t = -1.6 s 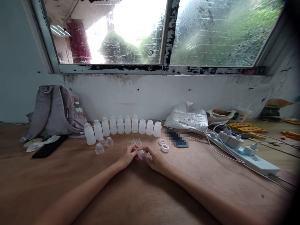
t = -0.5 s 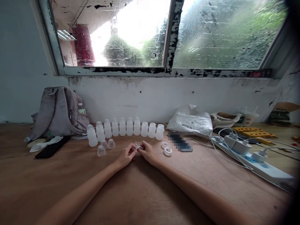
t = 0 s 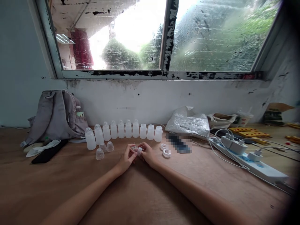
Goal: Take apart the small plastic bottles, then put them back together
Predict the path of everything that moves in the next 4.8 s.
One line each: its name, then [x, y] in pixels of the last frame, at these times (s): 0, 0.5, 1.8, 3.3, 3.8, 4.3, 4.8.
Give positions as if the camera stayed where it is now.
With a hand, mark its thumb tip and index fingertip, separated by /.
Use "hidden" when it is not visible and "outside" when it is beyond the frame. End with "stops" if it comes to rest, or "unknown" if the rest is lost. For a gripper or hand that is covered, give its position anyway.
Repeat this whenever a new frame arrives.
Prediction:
frosted plastic bottle body: [143, 132] [143, 132] [139, 150] [140, 152] stops
white screw ring: [139, 151] [133, 148] [129, 147] stops
clear silicone nipple: [135, 149] [129, 148] [126, 147] stops
left hand: [137, 153]/[137, 148] [131, 146]/[130, 147] [126, 144]/[127, 149] [126, 144]/[127, 147] [127, 145]/[128, 145] [127, 145]/[128, 146] [128, 145]/[127, 150]
right hand: [139, 151]/[139, 149] [140, 147]/[139, 141] [137, 160]/[139, 146] [138, 156]/[139, 147] stops

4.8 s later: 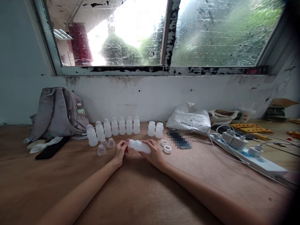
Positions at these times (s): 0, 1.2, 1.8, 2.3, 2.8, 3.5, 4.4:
frosted plastic bottle body: [142, 148] [143, 148] [142, 151] [143, 161] [138, 156] [140, 153] [143, 146]
white screw ring: [131, 144] [132, 144] [133, 143] [132, 150] [129, 146] [133, 144] [133, 141]
clear dome cap: [111, 143] [111, 143] [111, 143] [111, 143] [111, 143] [111, 143] [121, 136]
left hand: [129, 140]/[128, 146] [130, 142]/[128, 139] [130, 136]/[135, 138] [136, 144]/[135, 144] [133, 139]/[134, 140] [134, 138]/[134, 137] [120, 135]/[120, 134]
right hand: [140, 151]/[141, 142] [141, 150]/[142, 145] [141, 144]/[139, 150] [141, 156]/[135, 161] [135, 154]/[134, 153] [138, 152]/[137, 151] [141, 150]/[142, 144]

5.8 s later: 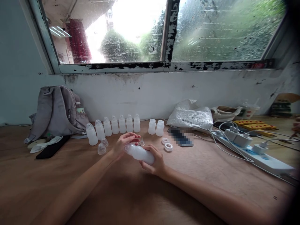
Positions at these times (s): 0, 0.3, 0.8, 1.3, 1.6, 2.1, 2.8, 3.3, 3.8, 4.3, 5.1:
frosted plastic bottle body: [144, 156] [144, 156] [136, 160] [139, 156] [139, 156] [138, 156] [136, 162] [142, 126] stops
white screw ring: [133, 150] [133, 151] [136, 153] [140, 149] [140, 149] [138, 148] [137, 150] [142, 120] stops
clear silicone nipple: [128, 148] [128, 149] hidden hidden hidden [138, 143] [137, 144] hidden hidden hidden [143, 116]
clear dome cap: [128, 148] [129, 149] [136, 150] [141, 146] [141, 144] [138, 143] [136, 145] [142, 116] stops
left hand: [136, 136]/[138, 137] [137, 139]/[139, 140] [141, 134]/[144, 135] [147, 132]/[150, 131] [140, 127]/[149, 130] [124, 132]/[131, 133] [132, 154]/[134, 152] [133, 155]/[135, 154] [133, 155]/[134, 154] [133, 155]/[134, 154] [139, 143]/[137, 141]
right hand: [143, 161]/[143, 151] [143, 162]/[143, 152] [132, 167]/[133, 151] [133, 166]/[137, 150] [133, 167]/[137, 148] [132, 167]/[136, 150] [137, 151]/[138, 139] [143, 117]/[142, 112] [143, 119]/[144, 114] [145, 119]/[145, 114] [159, 148]/[159, 147]

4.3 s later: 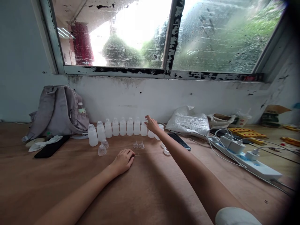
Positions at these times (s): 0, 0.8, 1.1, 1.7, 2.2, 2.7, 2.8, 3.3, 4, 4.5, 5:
white screw ring: [166, 153] [165, 148] [164, 147] [137, 157] [136, 160] [137, 162] [137, 161] [139, 159] stops
clear silicone nipple: [136, 145] [137, 146] [137, 159] [136, 161] [136, 163] [136, 163] [137, 162] [138, 160] stops
left hand: [134, 157]/[135, 156] [140, 145]/[138, 144] [139, 160]/[139, 157] [127, 153]/[131, 148] [137, 158]/[138, 157] [137, 158]/[138, 158] [137, 158]/[138, 158] [136, 159]/[138, 157] [137, 155]/[138, 154] [138, 163]/[139, 157] [137, 164]/[140, 159]
right hand: [146, 123]/[146, 118] [159, 151]/[159, 150] [165, 152]/[165, 149] [143, 161]/[139, 159] [141, 164]/[139, 159] [138, 166]/[138, 161] [138, 165]/[138, 161] [139, 164]/[138, 157] [143, 159]/[142, 157] [143, 158]/[143, 155] [143, 158]/[142, 152]

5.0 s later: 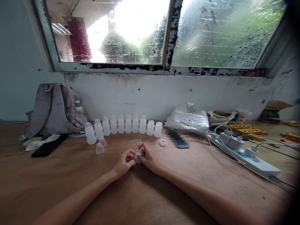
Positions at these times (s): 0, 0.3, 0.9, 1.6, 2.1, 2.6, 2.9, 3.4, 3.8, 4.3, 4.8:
frosted plastic bottle body: [150, 128] [150, 128] [150, 128] [149, 134] [146, 147] [143, 151] [143, 153] stops
white screw ring: [138, 158] [140, 155] [131, 149] [132, 150] [132, 149] [132, 148] [132, 150] stops
clear silicone nipple: [136, 157] [135, 155] [127, 150] stops
left hand: [134, 162]/[137, 157] [135, 153]/[134, 148] [128, 145]/[130, 152] [129, 147]/[129, 153] [128, 148]/[130, 150] [128, 148]/[128, 147] [129, 148]/[129, 149] [130, 148]/[128, 154] [129, 149]/[129, 144] [132, 150]/[130, 145] [134, 152]/[136, 149]
right hand: [140, 155]/[139, 150] [138, 153]/[140, 149] [146, 137]/[147, 126] [150, 129]/[151, 129] [144, 146]/[148, 134] [141, 157]/[142, 146] [141, 158]/[140, 147] stops

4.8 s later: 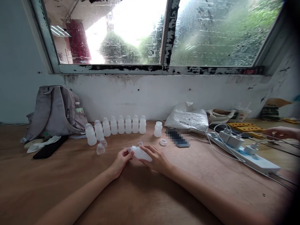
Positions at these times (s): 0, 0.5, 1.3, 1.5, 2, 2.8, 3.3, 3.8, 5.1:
frosted plastic bottle body: [143, 155] [139, 162] [143, 165] [144, 160] [148, 151] [145, 158] [145, 158] [144, 161] [142, 156]
white screw ring: [133, 151] [130, 156] [133, 156] [134, 151] [137, 145] [132, 157] [131, 158] [130, 161] [143, 146]
clear silicone nipple: [129, 149] [124, 151] [127, 149] [127, 144] [132, 142] [127, 157] [126, 158] [124, 162] [143, 141]
clear dome cap: [100, 149] [100, 149] [100, 149] [100, 149] [101, 148] [124, 156] [125, 158] [124, 162] [143, 141]
left hand: [134, 152]/[136, 149] [133, 148]/[135, 150] [136, 148]/[136, 150] [134, 143]/[137, 147] [105, 149]/[106, 144] [126, 156]/[127, 151] [130, 165]/[129, 154] [129, 169]/[128, 157] [144, 161]/[143, 147]
right hand: [141, 159]/[139, 147] [137, 171]/[136, 153] [139, 163]/[138, 156] [141, 157]/[139, 154] [147, 148]/[144, 147] [144, 159]/[142, 154] [144, 160]/[141, 155] [143, 165]/[141, 157] [143, 144]/[142, 137]

